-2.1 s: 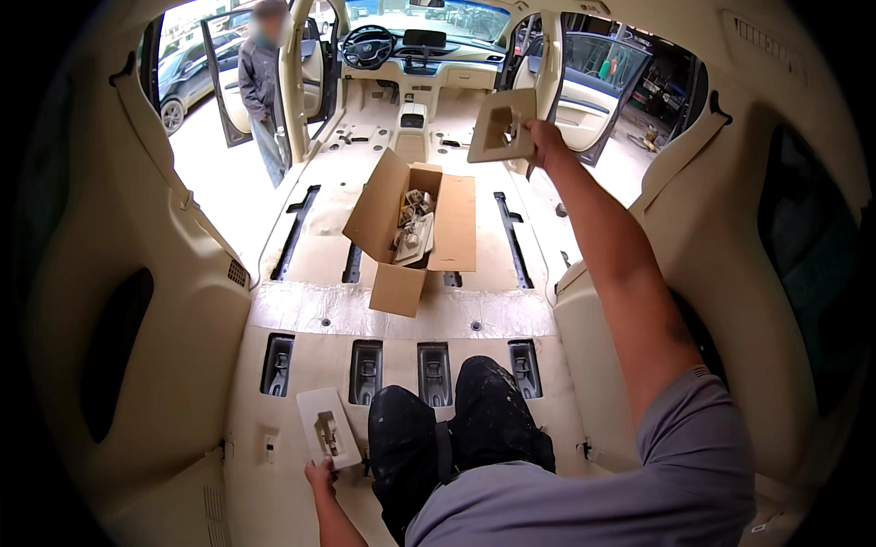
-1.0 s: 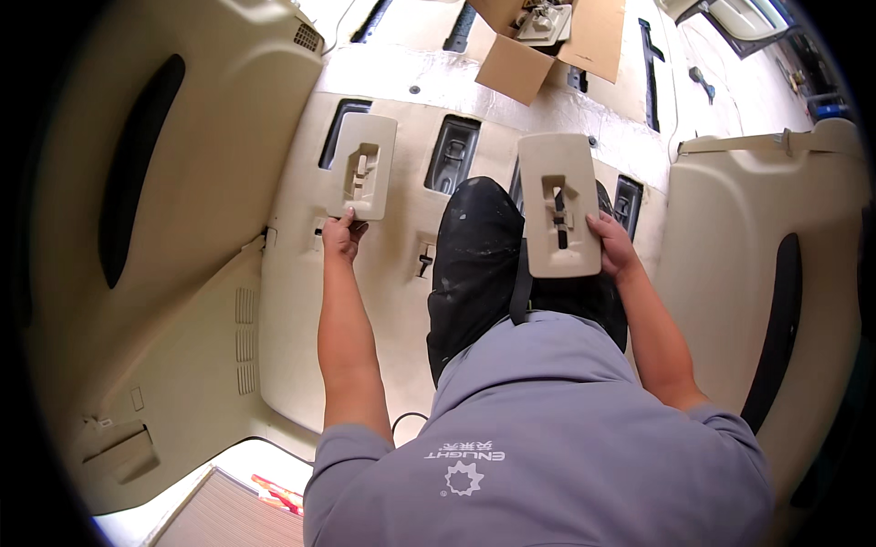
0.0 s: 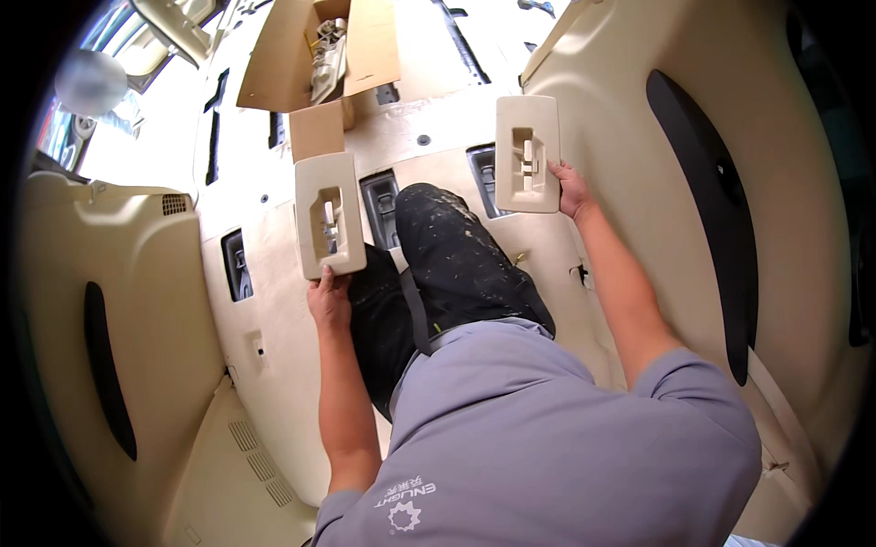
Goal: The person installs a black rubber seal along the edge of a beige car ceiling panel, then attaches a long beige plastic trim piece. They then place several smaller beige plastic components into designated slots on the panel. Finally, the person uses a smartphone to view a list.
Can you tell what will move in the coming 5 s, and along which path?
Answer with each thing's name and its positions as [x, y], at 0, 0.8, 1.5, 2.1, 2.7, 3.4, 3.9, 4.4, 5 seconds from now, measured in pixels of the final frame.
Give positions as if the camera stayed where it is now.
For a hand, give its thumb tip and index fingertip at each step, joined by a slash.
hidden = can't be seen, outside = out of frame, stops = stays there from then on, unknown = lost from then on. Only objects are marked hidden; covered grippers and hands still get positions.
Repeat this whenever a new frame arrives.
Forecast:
beige plastic slotted cover: [330, 216] [329, 219] [363, 222] [367, 232] [368, 232] [372, 231] [376, 228] [379, 220] [380, 205]
beige plastic slotted cover: [527, 155] [492, 182] [490, 182] [492, 176] stops
left hand: [323, 268]/[321, 258] [329, 264]/[330, 257] [368, 257]/[364, 253] [374, 270]/[379, 271] [374, 271]/[380, 273] [374, 261]/[374, 273] [380, 264]/[383, 276] [375, 257]/[373, 263] [374, 251]/[368, 249]
right hand: [544, 162]/[532, 160] [501, 195]/[506, 197] [501, 207]/[514, 199] [502, 198]/[502, 192] [501, 201]/[512, 195] [500, 202]/[520, 191] [502, 203]/[520, 189] [505, 200]/[520, 193] [506, 205]/[522, 199]

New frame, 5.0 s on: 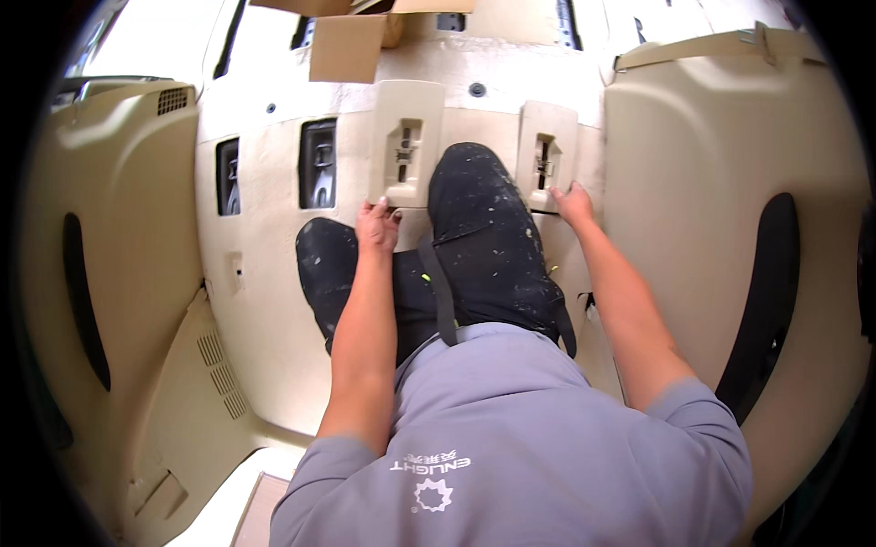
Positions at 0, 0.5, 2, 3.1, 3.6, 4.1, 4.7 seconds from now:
beige plastic slotted cover: [407, 144] [365, 158] [403, 166] stops
left hand: [385, 197]/[379, 192] [319, 163]/[317, 151] [376, 220]/[358, 206] [261, 322]/[246, 329] [259, 325]/[244, 329] [264, 315]/[250, 318] [254, 314]/[240, 319]
right hand: [552, 188]/[571, 187] [549, 187]/[565, 186] [571, 131]/[589, 130] [568, 286]/[575, 286] [504, 310]/[517, 305] [485, 313]/[508, 305] [604, 308]/[636, 263]

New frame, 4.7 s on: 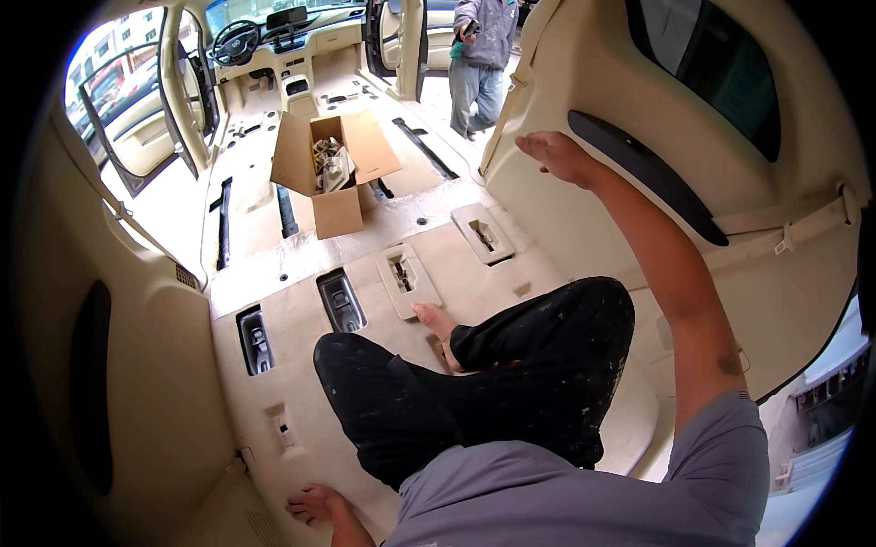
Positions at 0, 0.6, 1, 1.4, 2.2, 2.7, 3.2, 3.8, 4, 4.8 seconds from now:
black smartphone: [471, 30] [487, 67] [494, 85] [499, 129] [424, 262] [454, 254] [446, 252] [436, 257] stops
left hand: [305, 491]/[289, 501] [294, 478]/[291, 483] [283, 395]/[287, 399] [343, 342]/[332, 340] [373, 271]/[407, 277] [423, 269]/[446, 277] [425, 272]/[443, 275] [415, 276]/[436, 274] [416, 276]/[436, 275] [407, 271]/[431, 273]
right hand: [517, 139]/[526, 151] [533, 78]/[521, 92] [516, 74]/[498, 74] [525, 137]/[503, 127] [457, 235]/[438, 255] [469, 230]/[448, 240] [466, 243]/[441, 248] [452, 265]/[434, 253] stops

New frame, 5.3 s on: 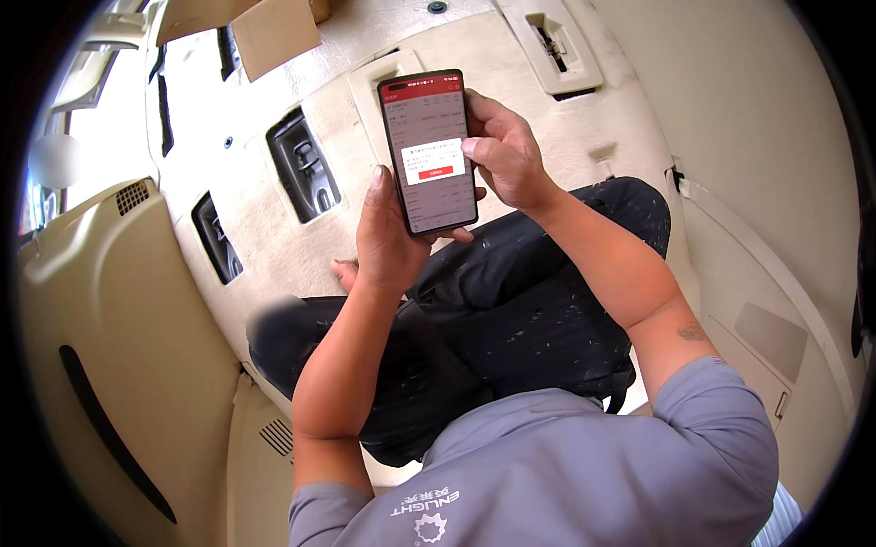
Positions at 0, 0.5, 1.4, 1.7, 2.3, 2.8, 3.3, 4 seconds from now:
left hand: [370, 168]/[433, 146] [372, 167]/[437, 145] [373, 166]/[440, 148] [377, 167]/[440, 146] [377, 167]/[437, 146] [388, 170]/[443, 151] [429, 193]/[441, 155] [422, 186]/[439, 153]

